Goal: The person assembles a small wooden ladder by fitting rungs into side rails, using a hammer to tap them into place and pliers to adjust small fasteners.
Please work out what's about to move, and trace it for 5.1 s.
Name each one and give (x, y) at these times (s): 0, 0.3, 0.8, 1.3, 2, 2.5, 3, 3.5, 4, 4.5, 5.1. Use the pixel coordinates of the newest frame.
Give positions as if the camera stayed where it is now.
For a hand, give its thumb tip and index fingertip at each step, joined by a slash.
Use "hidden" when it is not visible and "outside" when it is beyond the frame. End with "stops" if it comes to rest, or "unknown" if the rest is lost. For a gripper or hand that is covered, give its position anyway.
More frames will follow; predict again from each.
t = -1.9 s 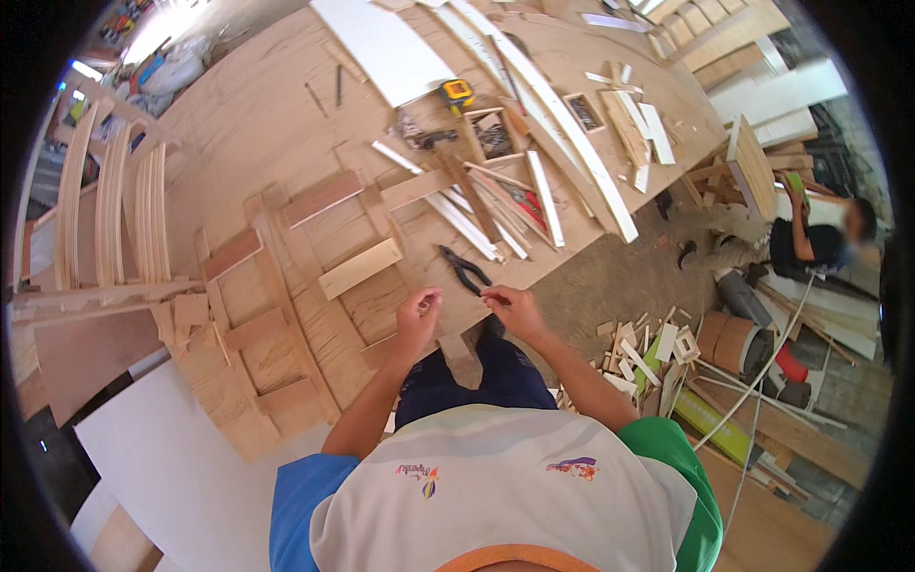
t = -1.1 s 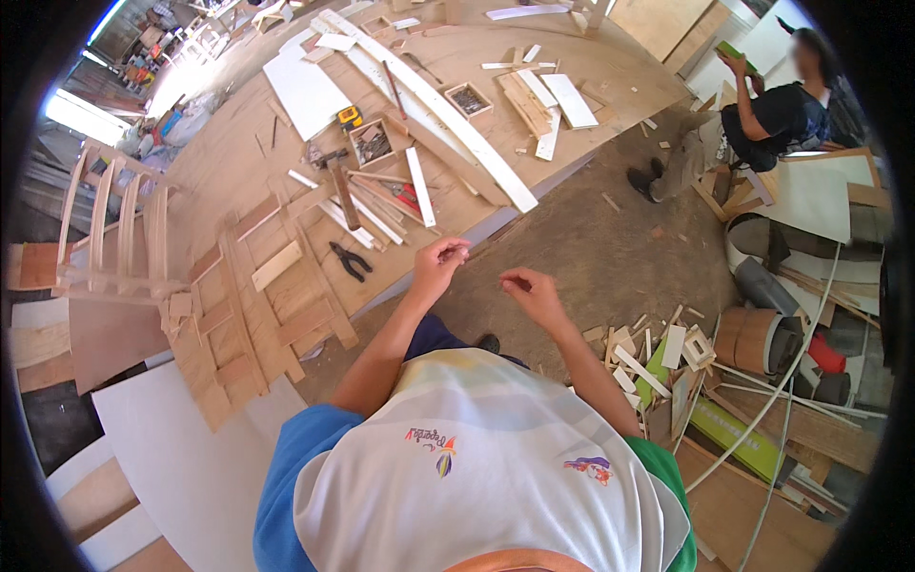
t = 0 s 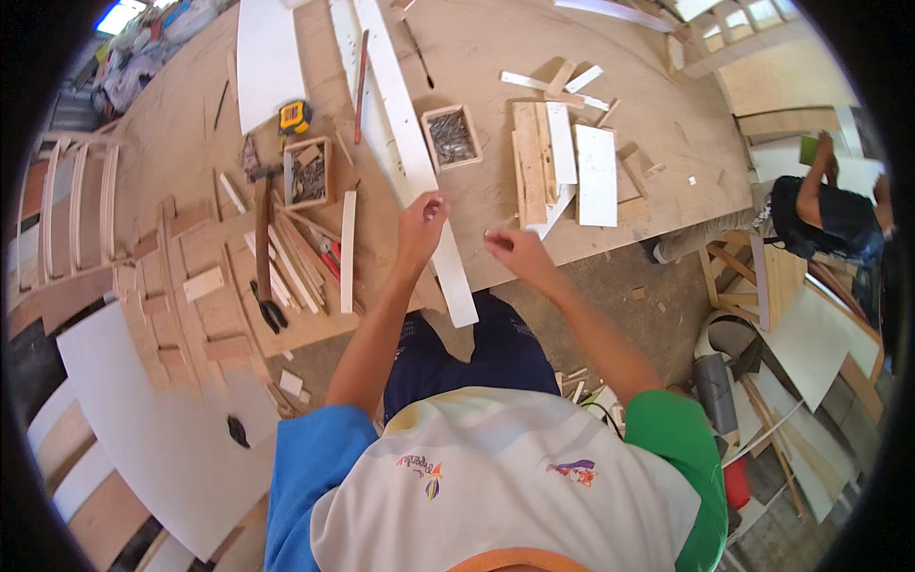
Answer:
left hand: (446, 207)/(444, 195) (448, 184)/(438, 165) (445, 185)/(438, 167) (446, 198)/(449, 188) (455, 156)/(458, 151) (448, 175)/(450, 168) (481, 165)/(480, 155) (438, 155)/(448, 149) (412, 184)/(415, 184) (426, 182)/(421, 180) (438, 174)/(431, 170)
right hand: (491, 248)/(491, 241) (475, 190)/(472, 184) (464, 153)/(461, 151) (455, 153)/(455, 155) (470, 133)/(467, 136) (475, 149)/(482, 142) (490, 163)/(516, 156) (489, 155)/(500, 148) (482, 189)/(483, 188) (476, 167)/(476, 162) (461, 159)/(452, 159)

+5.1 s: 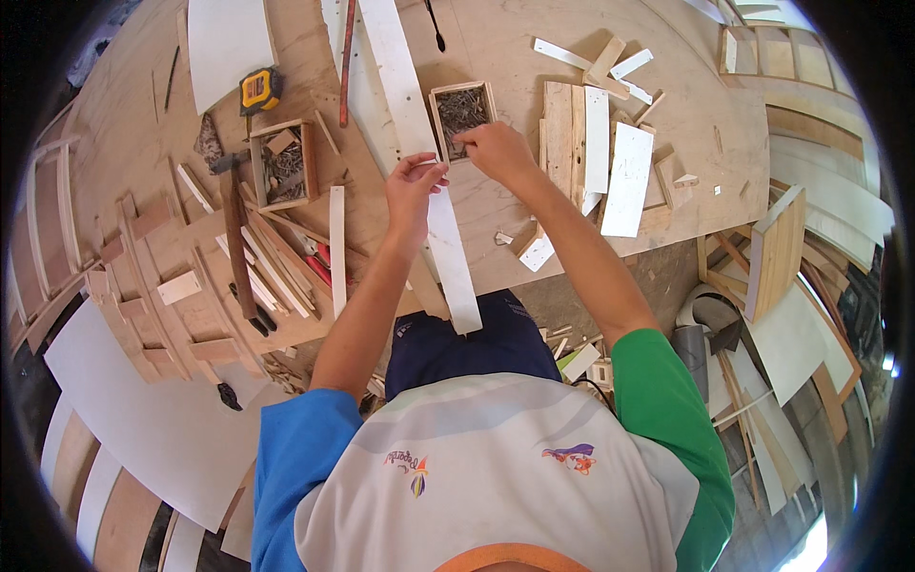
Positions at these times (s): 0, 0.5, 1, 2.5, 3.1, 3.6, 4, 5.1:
small metal nail: hidden hidden hidden (531, 260) (566, 286) (603, 362) (630, 333) (622, 311)
left hand: (442, 166)/(433, 156) (425, 166)/(418, 156) (428, 166)/(422, 156) (514, 271)/(516, 254) (537, 325)/(535, 291) (573, 363)/(582, 321) (613, 338)/(621, 299) (614, 334)/(618, 300)
right hand: (470, 143)/(458, 139) (469, 141)/(464, 136) (457, 142)/(457, 140) (543, 262)/(536, 264) (585, 289)/(564, 264) (616, 382)/(605, 333) (642, 368)/(626, 325) (622, 328)/(618, 306)

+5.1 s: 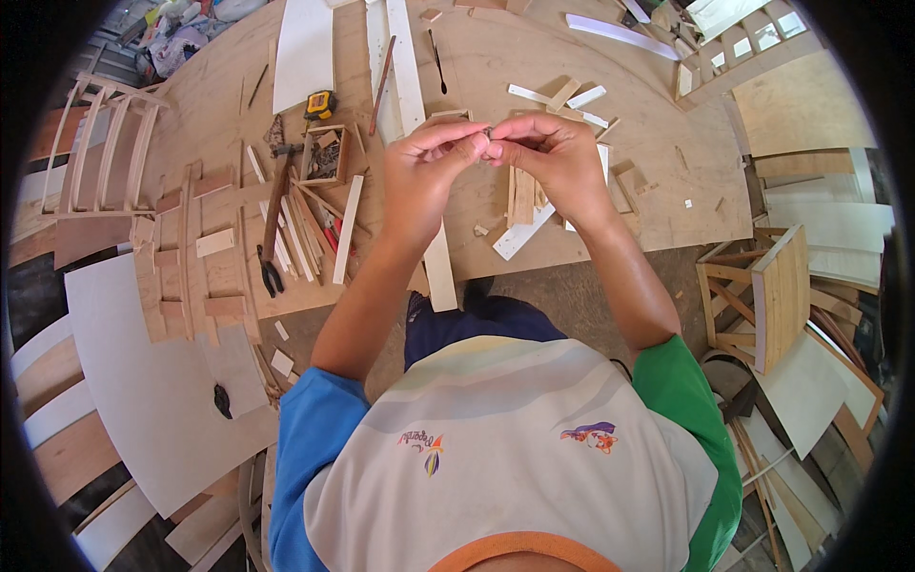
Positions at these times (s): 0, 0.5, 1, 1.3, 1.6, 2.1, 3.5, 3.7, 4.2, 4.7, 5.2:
small metal nail: (488, 132) (485, 140) (475, 141) (471, 142) (447, 155) (296, 239) (188, 303) (197, 292) (208, 294) (242, 243) (239, 205)
left hand: (481, 139)/(485, 127) (483, 132)/(484, 126) (467, 140)/(476, 131) (462, 146)/(472, 138) (435, 157)/(442, 151) (293, 250)/(305, 241) (185, 307)/(190, 304) (190, 298)/(196, 296) (199, 269)/(203, 268) (205, 241)/(206, 238) (205, 227)/(207, 225)
right hand: (494, 146)/(490, 135) (492, 146)/(488, 138) (487, 157)/(494, 146) (481, 155)/(492, 149) (448, 165)/(456, 160) (302, 237)/(296, 228) (187, 302)/(191, 300) (194, 289)/(199, 288) (207, 288)/(211, 286) (241, 243)/(243, 241) (238, 205)/(243, 202)

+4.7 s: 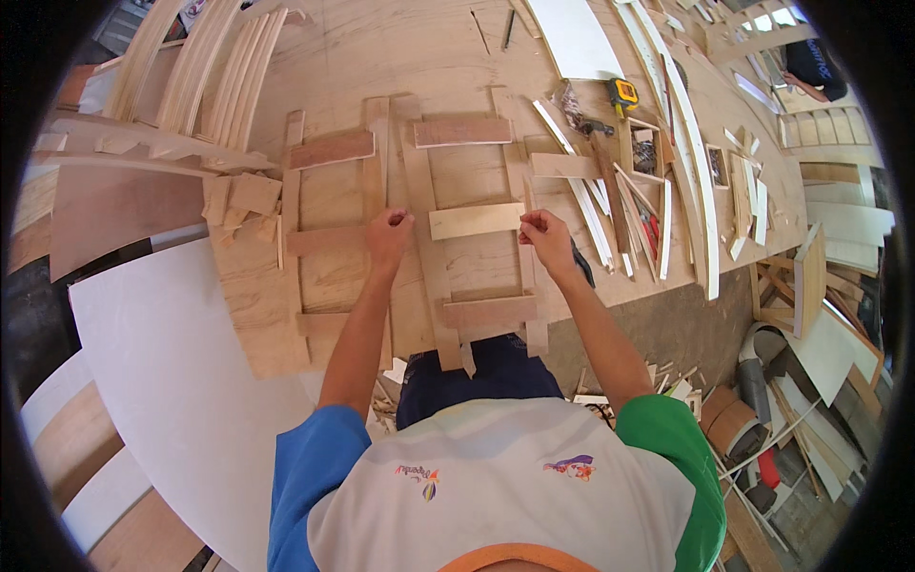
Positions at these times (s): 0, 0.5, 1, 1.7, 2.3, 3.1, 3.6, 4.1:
small metal nail: (520, 225) (496, 172) (510, 139) hidden hidden hidden hidden (517, 126)
left hand: (409, 218)/(403, 213) (421, 196)/(417, 194) (444, 179)/(444, 170) (410, 156)/(406, 145) (413, 150)/(410, 145) (412, 151)/(410, 147) (412, 150)/(410, 146) (462, 141)/(461, 129)
right hand: (522, 224)/(521, 222) (498, 172)/(499, 169) (510, 141)/(511, 137) (511, 134)/(513, 130) (511, 134)/(512, 131) (513, 134)/(511, 129) (512, 133)/(513, 129) (519, 125)/(523, 123)

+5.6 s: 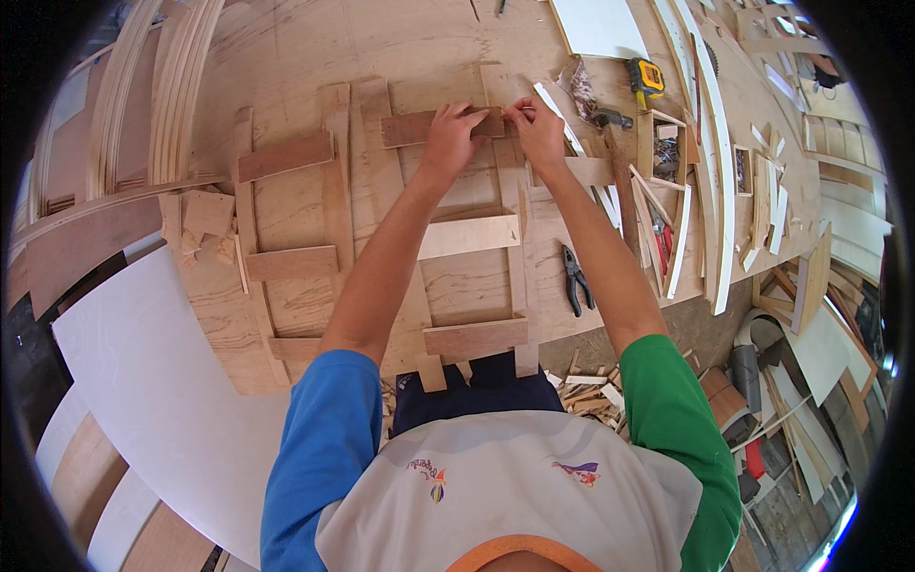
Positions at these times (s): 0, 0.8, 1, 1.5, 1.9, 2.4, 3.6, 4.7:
wooden-handled hammer: (623, 180) (623, 180) (623, 180) (623, 180) (623, 180) (623, 180) (627, 188) (527, 162)
left hand: (486, 140)/(487, 112) (495, 131)/(489, 111) (495, 130)/(492, 111) (492, 129)/(494, 111) (491, 127)/(491, 113) (491, 124)/(492, 114) (497, 122)/(488, 119) (498, 122)/(493, 117)
right hand: (509, 109)/(513, 110) (503, 114)/(510, 111) (501, 114)/(509, 112) (500, 115)/(509, 113) (498, 118)/(506, 117) (501, 123)/(503, 116) (651, 267)/(659, 263) (537, 228)/(547, 214)

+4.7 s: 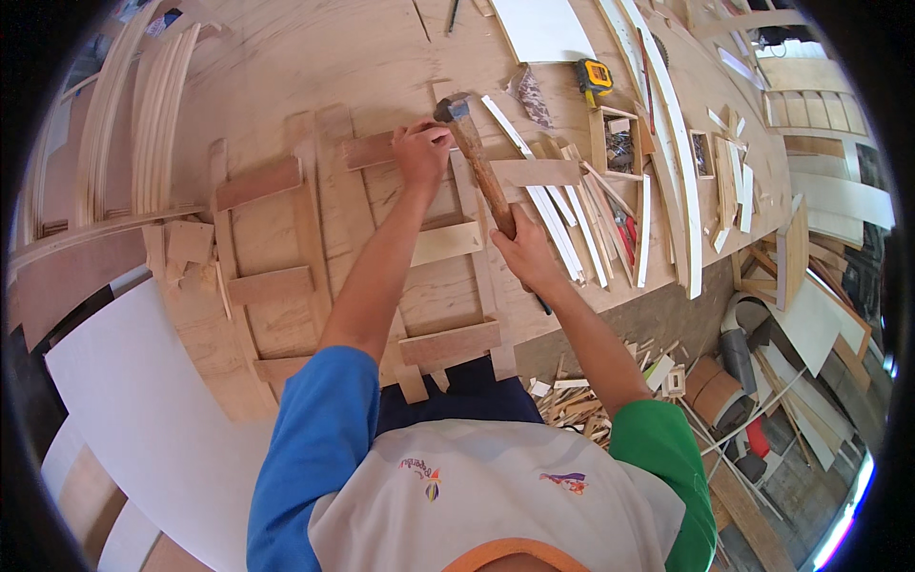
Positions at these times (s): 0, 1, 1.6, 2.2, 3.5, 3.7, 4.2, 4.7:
right hand: (496, 232)/(506, 218) (506, 238)/(516, 226) (506, 245)/(515, 232) (500, 238)/(510, 227) (504, 231)/(517, 202) (504, 230)/(516, 200) (506, 230)/(516, 201) (508, 237)/(519, 212)

